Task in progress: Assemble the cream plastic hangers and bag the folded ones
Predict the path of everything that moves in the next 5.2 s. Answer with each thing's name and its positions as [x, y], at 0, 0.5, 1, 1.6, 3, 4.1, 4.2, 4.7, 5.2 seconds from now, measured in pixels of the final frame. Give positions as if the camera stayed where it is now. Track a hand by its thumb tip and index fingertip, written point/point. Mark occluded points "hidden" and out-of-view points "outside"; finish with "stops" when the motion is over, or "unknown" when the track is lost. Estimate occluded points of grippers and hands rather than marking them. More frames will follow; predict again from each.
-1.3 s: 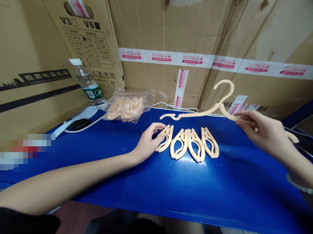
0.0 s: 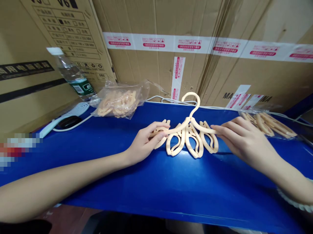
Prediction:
cream plastic folding hanger: [190, 121] [187, 119] [185, 116] [190, 153] [191, 141] [233, 137] [231, 138] [221, 138] [221, 134]
cream plastic folding hanger: [209, 139] [209, 139] [209, 139] [209, 139] [209, 139] [209, 139] [209, 139] [205, 136] [203, 132]
left hand: [165, 132]/[169, 128] [163, 130]/[166, 125] [163, 129]/[166, 124] [170, 136]/[168, 124] [178, 159]/[186, 134] [171, 158]/[184, 148] [172, 162]/[183, 148] [176, 170]/[182, 143] [178, 166]/[181, 138]
right hand: [219, 134]/[209, 129] [234, 126]/[223, 115] [217, 130]/[212, 120] [218, 127]/[214, 115] [199, 145]/[193, 140] [229, 128]/[223, 122] [228, 131]/[224, 123] [212, 150]/[209, 125] [195, 153]/[191, 132]

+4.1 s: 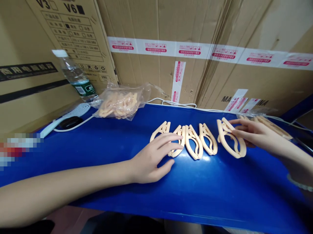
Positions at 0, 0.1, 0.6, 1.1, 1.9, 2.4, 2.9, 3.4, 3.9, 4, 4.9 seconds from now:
cream plastic folding hanger: [231, 138] [229, 140] [220, 139] [220, 136] [221, 130] [221, 127] stops
cream plastic folding hanger: [208, 139] [208, 139] [204, 138] [203, 134] [201, 126] [200, 122] stops
cream plastic folding hanger: [194, 142] [194, 142] [190, 143] [189, 142] [189, 131] [189, 125] stops
cream plastic folding hanger: [177, 140] [177, 140] [173, 138] [173, 138] [173, 124] stops
cream plastic folding hanger: [160, 132] [160, 132] [157, 133] [161, 131] [162, 118] stops
clear plastic bag: [128, 99] [128, 99] [128, 99] [128, 99] [128, 99] [143, 92] [192, 157] [189, 159] [189, 158] [189, 158] [193, 161]
left hand: [172, 159]/[185, 149] [173, 163]/[184, 149] [176, 171]/[182, 145] [178, 167]/[181, 140] [156, 109]/[152, 86] [155, 107]/[163, 101] [181, 174]/[186, 175] [186, 197]/[189, 174] [178, 159]/[183, 145] [176, 155]/[184, 146] [182, 161]/[185, 164]
right hand: [227, 130]/[222, 124] [226, 133]/[222, 126] [211, 152]/[208, 128] [195, 155]/[191, 134] unknown

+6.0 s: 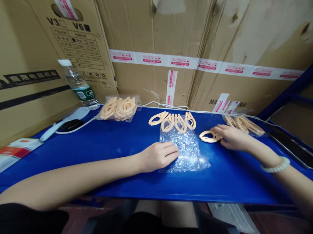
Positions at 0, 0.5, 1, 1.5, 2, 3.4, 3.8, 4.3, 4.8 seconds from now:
cream plastic folding hanger: [210, 136] [212, 140] [196, 163] [192, 159] [187, 145] [189, 149] [194, 155] [186, 141] [184, 140]
clear plastic bag: [182, 149] [183, 149] [181, 149] [179, 147] [177, 143] [175, 144] [179, 150] [174, 148] [174, 149]
left hand: [175, 154]/[178, 155] [176, 155]/[179, 155] [176, 154]/[179, 153] [177, 155]/[180, 155] [177, 155]/[180, 154] [180, 158]/[180, 151] [177, 169]/[182, 165] [178, 171]/[184, 160] [178, 171]/[185, 160]
right hand: [222, 138]/[210, 132] [235, 154]/[221, 143] [228, 194]/[206, 174] [203, 176]/[194, 169] [195, 162]/[186, 155] [201, 169]/[195, 168] [210, 183]/[199, 174] [192, 159]/[193, 162] [194, 152]/[189, 149]

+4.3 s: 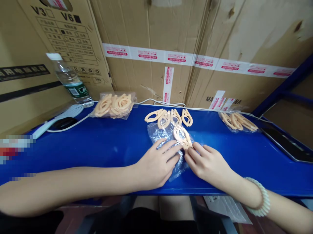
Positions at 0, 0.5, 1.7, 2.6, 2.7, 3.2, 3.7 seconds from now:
cream plastic folding hanger: [182, 137] [181, 136] [184, 144] stops
cream plastic folding hanger: [187, 118] [187, 118] [195, 125] [198, 176] [188, 172] [168, 139] [166, 136]
clear plastic bag: [171, 144] [171, 145] [179, 150] [177, 150] [177, 151] [174, 147] [174, 147]
left hand: [175, 166]/[180, 156] [175, 167]/[182, 156] [175, 159]/[178, 160] [171, 150]/[174, 155] [171, 151]/[175, 155] [172, 154]/[176, 157] [172, 155]/[176, 160]
right hand: [188, 154]/[190, 158] [190, 148]/[185, 145] [206, 123]/[199, 121] [238, 218]/[216, 196] [215, 213]/[195, 193] [173, 166]/[167, 159] [174, 170]/[168, 166]

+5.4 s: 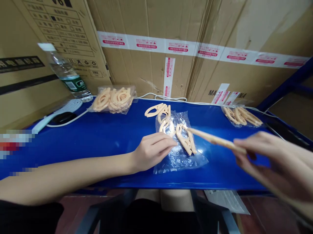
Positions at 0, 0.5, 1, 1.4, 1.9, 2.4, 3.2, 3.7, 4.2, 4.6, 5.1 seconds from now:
cream plastic folding hanger: [215, 140] [174, 139] [175, 135] [175, 135] [175, 135] [175, 135] hidden hidden hidden hidden hidden
cream plastic folding hanger: [164, 114] [164, 114] [164, 114] [166, 113] [192, 104] [186, 166] [181, 135] [181, 135] [181, 135] hidden hidden
cream plastic folding hanger: [155, 110] [155, 110] [155, 110] [155, 110] [155, 110] [155, 110] [153, 110] [165, 108] [193, 174] [171, 130] [174, 129]
left hand: [172, 145]/[177, 147] [173, 143]/[176, 145] [173, 143]/[177, 146] [173, 145]/[178, 149] [173, 144]/[177, 147] [172, 143]/[176, 144] [174, 145]/[180, 148] [172, 143]/[178, 146] [171, 140]/[174, 141] [172, 140]/[175, 142] [148, 155]/[168, 145]
right hand: [234, 139]/[228, 133] [172, 166]/[170, 162] [180, 110]/[172, 112] [176, 110]/[168, 110] [203, 104]/[199, 104] [200, 201]/[190, 195] [165, 107]/[155, 104] [176, 104]/[172, 104] [206, 203]/[196, 206] [179, 152]/[174, 148] [209, 158]/[199, 136]

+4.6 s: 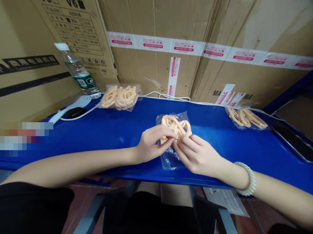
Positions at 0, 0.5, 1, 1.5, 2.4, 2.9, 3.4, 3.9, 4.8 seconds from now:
cream plastic folding hanger: [174, 128] [177, 127] [174, 128] [168, 141] [164, 142] [162, 140] [158, 137] [159, 151] [146, 169]
clear plastic bag: [174, 140] [178, 141] [175, 135] [170, 148] [167, 147] [166, 146] [163, 145] [162, 161] [150, 177]
left hand: [173, 137]/[177, 139] [151, 150]/[170, 142] [163, 152]/[168, 153] [164, 171]/[170, 170] [155, 157]/[157, 153] [145, 165]/[164, 156] [152, 180]/[162, 153] [144, 178]/[158, 174] [139, 190]/[142, 191]
right hand: [180, 149]/[175, 145] [209, 157]/[201, 135] [198, 152]/[190, 151] [196, 166]/[190, 168] [182, 152]/[190, 162] [181, 152]/[183, 148] [190, 148]/[170, 145] [189, 190]/[170, 165] [173, 179]/[162, 174]

